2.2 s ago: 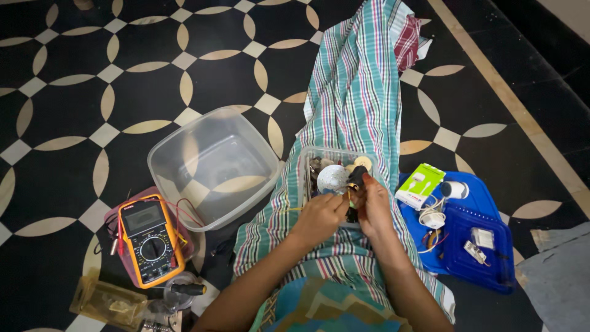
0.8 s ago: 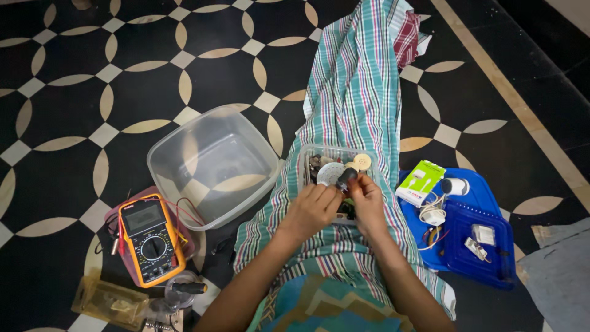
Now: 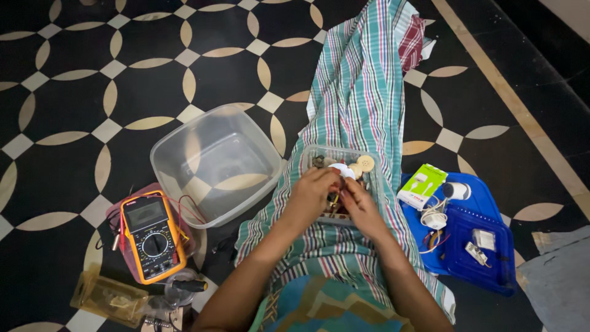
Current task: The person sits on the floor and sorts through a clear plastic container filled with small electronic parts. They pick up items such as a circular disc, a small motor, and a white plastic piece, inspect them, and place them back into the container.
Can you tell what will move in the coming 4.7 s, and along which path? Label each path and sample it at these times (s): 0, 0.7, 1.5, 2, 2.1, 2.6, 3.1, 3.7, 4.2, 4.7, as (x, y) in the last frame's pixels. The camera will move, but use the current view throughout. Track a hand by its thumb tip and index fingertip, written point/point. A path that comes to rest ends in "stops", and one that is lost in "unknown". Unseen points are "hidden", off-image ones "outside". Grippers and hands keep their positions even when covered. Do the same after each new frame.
black socket with yellow wires: (338, 188) (333, 197) (350, 183) (363, 176) (363, 176) (359, 176) (351, 178) (344, 184) (345, 182) (348, 181)
left hand: (333, 188)/(336, 182) (329, 185)/(333, 181) (331, 186)/(337, 181) (345, 205)/(346, 203) (347, 205)/(346, 205) (347, 206)/(349, 202) (345, 203)/(347, 194) (332, 193)/(331, 177) (332, 189)/(333, 185) (335, 183)/(335, 179)
right hand: (341, 198)/(336, 182) (333, 212)/(336, 178) (350, 202)/(350, 169) (369, 187)/(363, 166) (368, 185)/(362, 167) (368, 181)/(360, 165) (352, 186)/(352, 163) (344, 198)/(343, 168) (341, 201)/(344, 166) (342, 197)/(351, 164)

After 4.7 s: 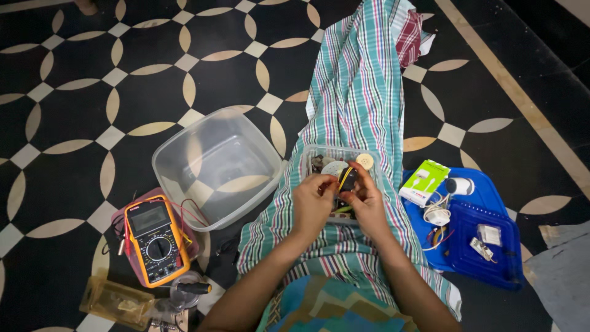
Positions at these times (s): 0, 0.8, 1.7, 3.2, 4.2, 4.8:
right hand: (343, 196)/(350, 163) (342, 197)/(355, 169) (346, 194)/(363, 169) (347, 196)/(357, 164) (343, 192)/(357, 165) (359, 182)/(354, 172)

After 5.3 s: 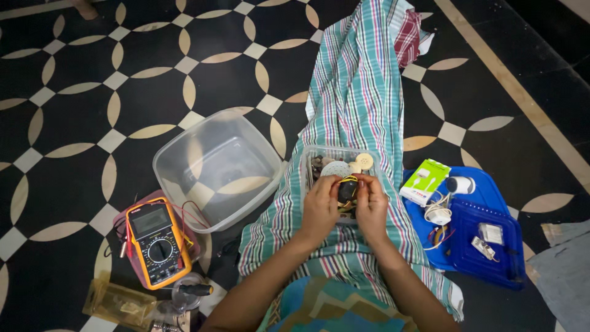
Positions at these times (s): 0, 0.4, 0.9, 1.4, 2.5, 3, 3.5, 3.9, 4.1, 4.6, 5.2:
left hand: (336, 185)/(338, 180) (335, 187)/(337, 182) (329, 186)/(335, 182) (331, 187)/(335, 179) (334, 179)/(327, 177) (337, 192)/(337, 180) (338, 194)/(342, 178) (334, 193)/(334, 184) (327, 191)/(330, 183) stops
right hand: (361, 183)/(356, 178) (360, 182)/(353, 178) (358, 184)/(354, 183) (353, 189)/(351, 175) (350, 197)/(348, 181) (345, 199)/(346, 181) (351, 193)/(362, 175) (346, 195)/(354, 176) (341, 199)/(351, 177) (342, 200)/(341, 186) (340, 194)/(340, 188)

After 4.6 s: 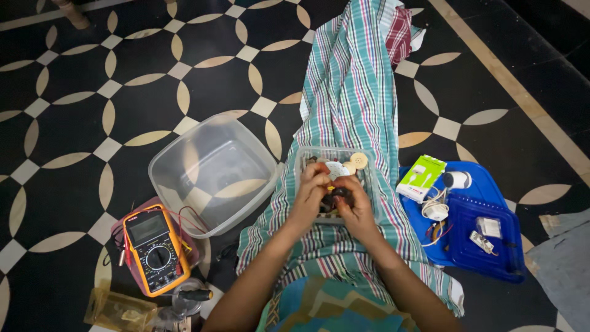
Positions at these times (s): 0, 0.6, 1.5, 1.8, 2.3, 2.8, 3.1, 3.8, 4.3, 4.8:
black socket with yellow wires: (337, 195) (333, 196) (332, 196) (331, 195) (334, 198) (330, 194) (376, 181) (312, 186) (307, 184) (315, 179)
left hand: (324, 189)/(329, 186) (324, 194)/(327, 183) (321, 189)/(323, 179) (322, 189)/(325, 182) (326, 195)/(333, 186) (319, 179)/(321, 175) (299, 178)/(296, 164) (294, 182)/(292, 165) (295, 189)/(295, 167) (300, 189)/(307, 179)
right hand: (338, 198)/(336, 184) (336, 192)/(336, 186) (340, 192)/(339, 181) (339, 194)/(336, 183) (343, 189)/(339, 187) (344, 190)/(340, 182) (388, 177)/(384, 171) (313, 174)/(309, 168) (315, 189)/(306, 177) (433, 203)/(433, 192)

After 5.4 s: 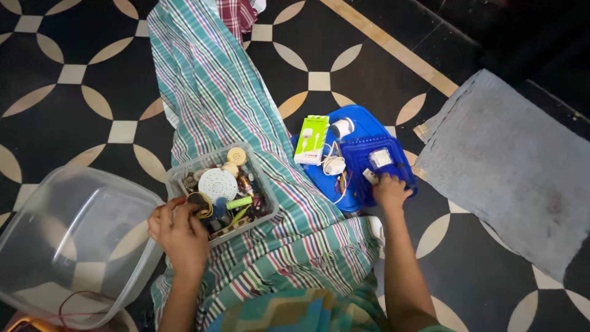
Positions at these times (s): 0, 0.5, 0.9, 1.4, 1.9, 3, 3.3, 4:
small white rectangular switch: (371, 176) (303, 157) (199, 192) (201, 183) (211, 188) (210, 192) stops
left hand: (192, 217)/(194, 208) (204, 209)/(197, 198) (198, 201)/(184, 189) (204, 198)/(195, 192) (200, 202)/(184, 184) (203, 200)/(199, 192) stops
right hand: (377, 182)/(383, 177) (314, 165)/(308, 165) (214, 184)/(210, 178) (219, 188)/(210, 176) (219, 196)/(212, 187) (219, 195)/(214, 193) stops

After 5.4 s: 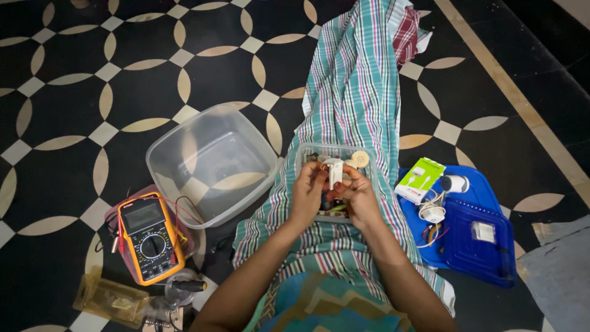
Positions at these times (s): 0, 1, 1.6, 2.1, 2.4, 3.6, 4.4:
small white rectangular switch: (336, 173) (327, 173) (332, 175) (332, 174) (343, 176) (349, 201) (358, 190)
left hand: (323, 171)/(324, 168) (317, 168)/(320, 165) (321, 169)/(323, 167) (324, 171)/(325, 168) (321, 171)/(325, 172) (316, 171)/(319, 169) (339, 183)/(339, 177)
right hand: (334, 185)/(333, 169) (333, 184)/(326, 168) (336, 180)/(330, 170) (335, 181)/(330, 169) (343, 181)/(341, 171) (359, 205)/(349, 192) (361, 197)/(358, 184)

